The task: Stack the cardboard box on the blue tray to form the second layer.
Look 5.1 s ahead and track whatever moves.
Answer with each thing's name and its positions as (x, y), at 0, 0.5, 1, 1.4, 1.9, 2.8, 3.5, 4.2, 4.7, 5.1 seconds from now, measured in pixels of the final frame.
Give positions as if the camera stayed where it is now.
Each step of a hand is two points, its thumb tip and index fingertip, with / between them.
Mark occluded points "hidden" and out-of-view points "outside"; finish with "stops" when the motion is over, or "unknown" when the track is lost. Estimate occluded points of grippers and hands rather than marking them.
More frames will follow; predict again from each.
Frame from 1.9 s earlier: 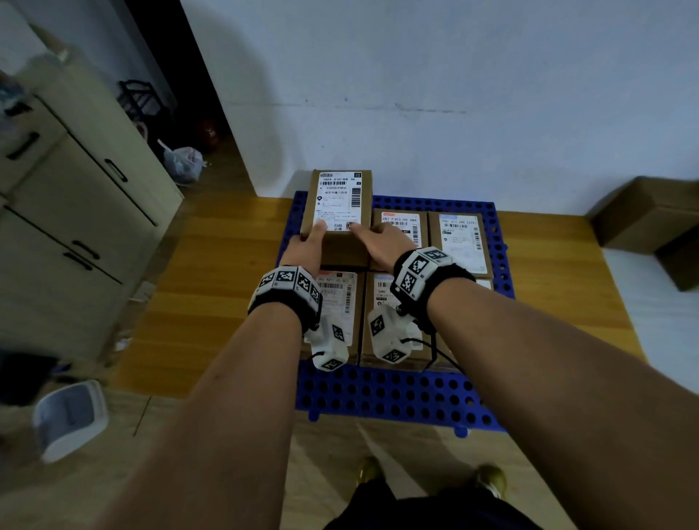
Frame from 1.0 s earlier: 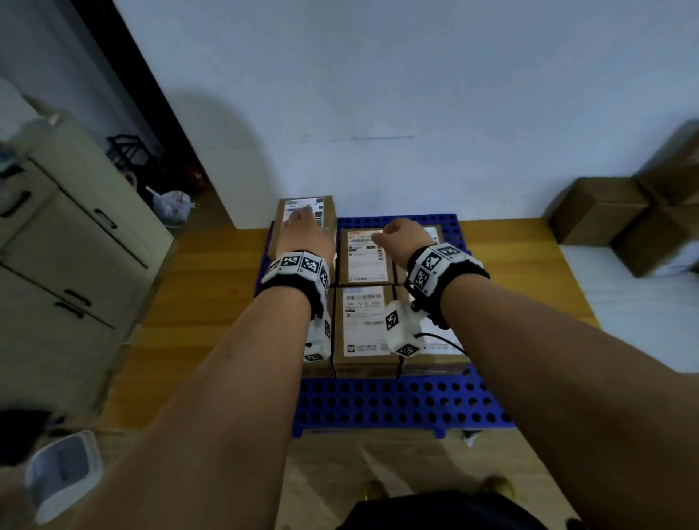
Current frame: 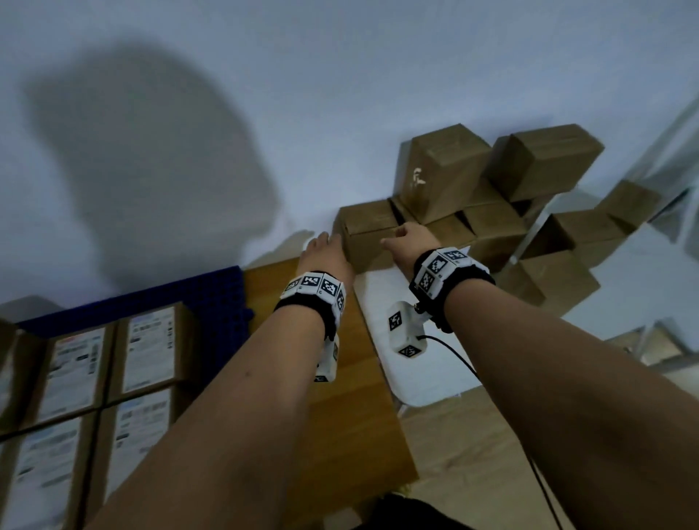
cardboard box with shipping label: (366, 231) (369, 228) (368, 253) (375, 295) (374, 297) (136, 290) (81, 335) (54, 352) (55, 349) (58, 354)
left hand: (338, 259)/(334, 234) (355, 249)/(345, 224) (350, 275)/(335, 237) (345, 338)/(347, 325) (362, 319)/(354, 327) (88, 335)/(85, 340) outside outside outside (10, 352)/(6, 320)
right hand: (380, 238)/(395, 233) (398, 223)/(397, 214) (402, 257)/(407, 254) (399, 320)/(401, 319) (394, 311)/(400, 305) (138, 315)/(159, 296) (56, 358)/(100, 334) (17, 376)/(71, 346) (23, 377)/(60, 355) (110, 327)/(138, 308)

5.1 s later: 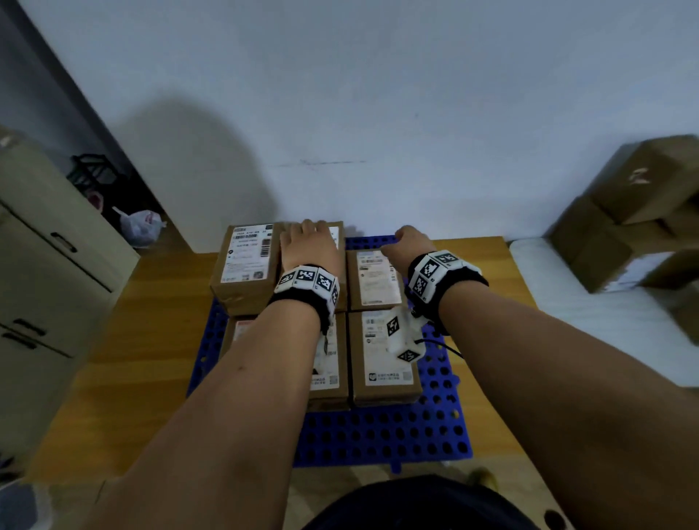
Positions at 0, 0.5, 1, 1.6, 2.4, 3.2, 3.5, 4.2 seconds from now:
cardboard box with shipping label: (647, 178) (647, 178) (647, 178) (626, 179) (565, 181) (422, 236) (393, 248) (379, 255)
left hand: (325, 247)/(317, 224) (496, 207)/(484, 192) (661, 173)/(636, 159) (686, 158)/(656, 171) (603, 204)/(584, 169) (437, 249)/(415, 243) (399, 267)/(373, 252) (340, 267)/(332, 241)
right hand: (388, 246)/(397, 238) (554, 221)/(554, 213) outside outside (659, 148)/(651, 163) (468, 241)/(466, 242) (429, 257)/(434, 256) (402, 264)/(411, 259)

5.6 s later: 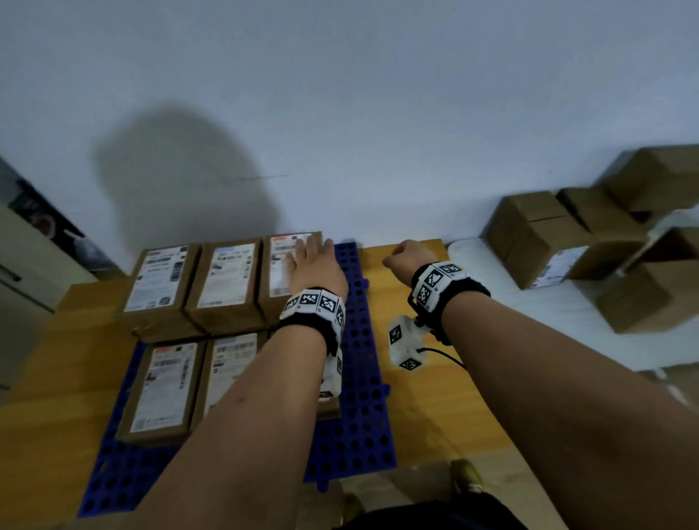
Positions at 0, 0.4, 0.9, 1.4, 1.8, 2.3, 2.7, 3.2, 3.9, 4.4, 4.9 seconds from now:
cardboard box with shipping label: (549, 251) (549, 251) (547, 247) (532, 253) (497, 283) (469, 300) (465, 308) (457, 348) (471, 370) (454, 345) (356, 337)
left hand: (330, 264)/(323, 233) (448, 251)/(440, 227) (540, 250)/(522, 232) (540, 255)/(529, 246) (493, 250)/(485, 248) (467, 295)/(453, 286) (465, 313)/(436, 299) (446, 337)/(439, 312) (458, 372)/(445, 386) (454, 369)/(439, 382) (351, 373)/(338, 385)
right hand: (383, 261)/(390, 264) (506, 242)/(508, 243) (590, 239)/(588, 239) (579, 251)/(579, 245) (529, 243)/(530, 251) (506, 276)/(499, 278) (502, 307)/(494, 299) (488, 334)/(474, 318) (490, 357)/(498, 386) (483, 341)/(494, 350) (381, 335)/(390, 334)

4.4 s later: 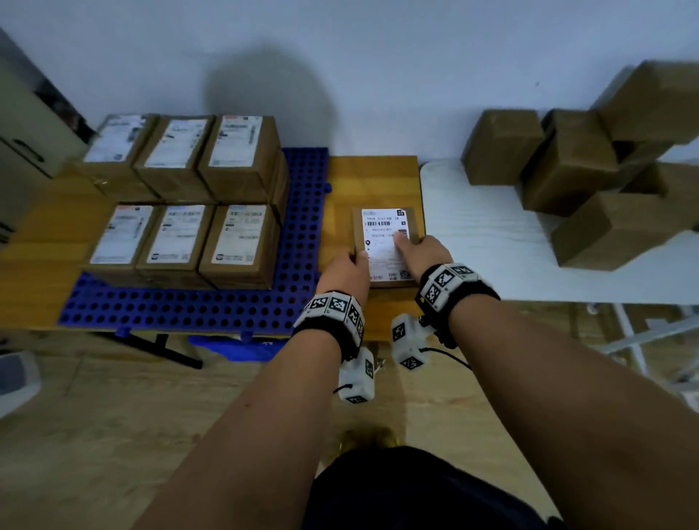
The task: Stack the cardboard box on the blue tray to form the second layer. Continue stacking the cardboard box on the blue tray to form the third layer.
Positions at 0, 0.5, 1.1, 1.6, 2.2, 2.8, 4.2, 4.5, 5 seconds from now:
cardboard box with shipping label: (386, 245) (272, 212) (88, 216) (83, 208) (91, 211) (84, 208) hidden hidden hidden
cardboard box with shipping label: (612, 229) (612, 229) (612, 229) (612, 229) (612, 229) (612, 229) (612, 229) (607, 230) (591, 232)
left hand: (362, 251)/(352, 265) (246, 221)/(244, 237) (54, 220)/(62, 229) (51, 211)/(57, 222) (47, 208)/(77, 243) (60, 210)/(43, 195) (555, 231)/(548, 210) (612, 216)/(593, 207) (618, 215)/(597, 217)
right hand: (397, 232)/(414, 249) (278, 194)/(301, 205) (98, 214)/(134, 228) (81, 216)/(122, 218) (94, 211)/(135, 225) (126, 204)/(165, 210) (624, 247)/(624, 257) (678, 233)/(682, 241) (660, 217)/(662, 231)

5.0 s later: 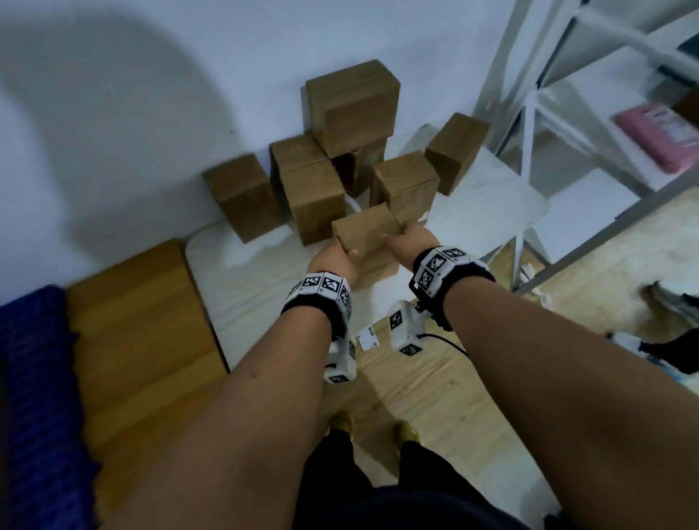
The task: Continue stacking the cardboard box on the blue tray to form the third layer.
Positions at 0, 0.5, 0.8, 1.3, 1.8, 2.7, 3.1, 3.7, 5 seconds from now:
cardboard box with shipping label: (368, 240) (355, 275) (353, 288) (346, 296) (199, 365) outside outside outside outside
left hand: (352, 246)/(345, 247) (333, 307)/(324, 294) (318, 319)/(315, 308) (328, 321)/(317, 316) (179, 397)/(163, 375) outside outside outside outside
right hand: (383, 234)/(398, 238) (372, 274)/(376, 262) (357, 269)/(371, 271) (354, 299)/(358, 288) (213, 348)/(231, 334) outside outside outside outside

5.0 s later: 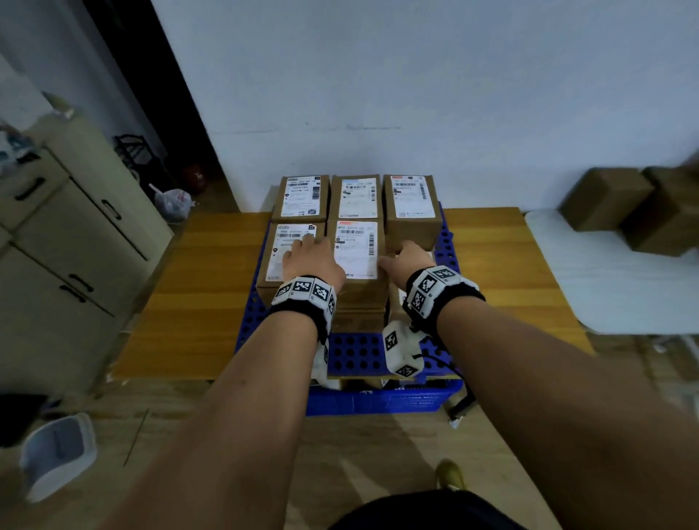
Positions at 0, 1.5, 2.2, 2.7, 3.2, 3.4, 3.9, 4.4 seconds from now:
cardboard box with shipping label: (356, 258) hidden hidden hidden hidden hidden hidden (566, 278)
cardboard box with shipping label: outside outside outside outside outside outside outside (671, 271)
left hand: (327, 264)/(324, 248) outside outside outside outside outside outside (697, 305)/(677, 293)
right hand: (382, 256)/(397, 253) outside outside outside outside outside outside outside

